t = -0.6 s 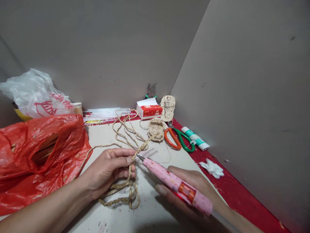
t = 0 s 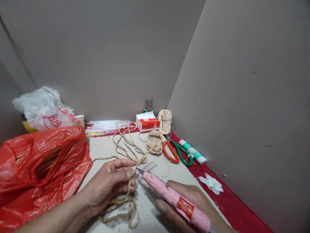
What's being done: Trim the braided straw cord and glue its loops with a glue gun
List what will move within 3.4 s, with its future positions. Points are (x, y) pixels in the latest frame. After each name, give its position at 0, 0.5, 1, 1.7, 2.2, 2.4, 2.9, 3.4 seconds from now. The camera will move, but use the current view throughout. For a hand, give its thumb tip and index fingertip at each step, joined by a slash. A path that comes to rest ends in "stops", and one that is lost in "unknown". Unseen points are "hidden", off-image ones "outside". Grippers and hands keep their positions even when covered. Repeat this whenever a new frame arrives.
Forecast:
pink hot glue gun: (176, 201) (176, 203) (160, 184) (155, 200) stops
braided straw cord: (132, 175) (132, 175) (121, 165) (131, 166) (132, 170) (134, 172) stops
left hand: (134, 173)/(136, 166) (134, 173)/(136, 167) (122, 155)/(121, 147) (129, 170)/(128, 150) (131, 173)/(131, 158) (134, 176)/(133, 171) (136, 174)/(132, 177) (134, 176)/(133, 179)
right hand: (157, 202)/(173, 211) (157, 206)/(176, 214) (168, 194)/(169, 191) (145, 167)/(140, 165) (139, 166)/(138, 172) (135, 168)/(138, 171) (137, 170)/(134, 169) (139, 166)/(138, 174)

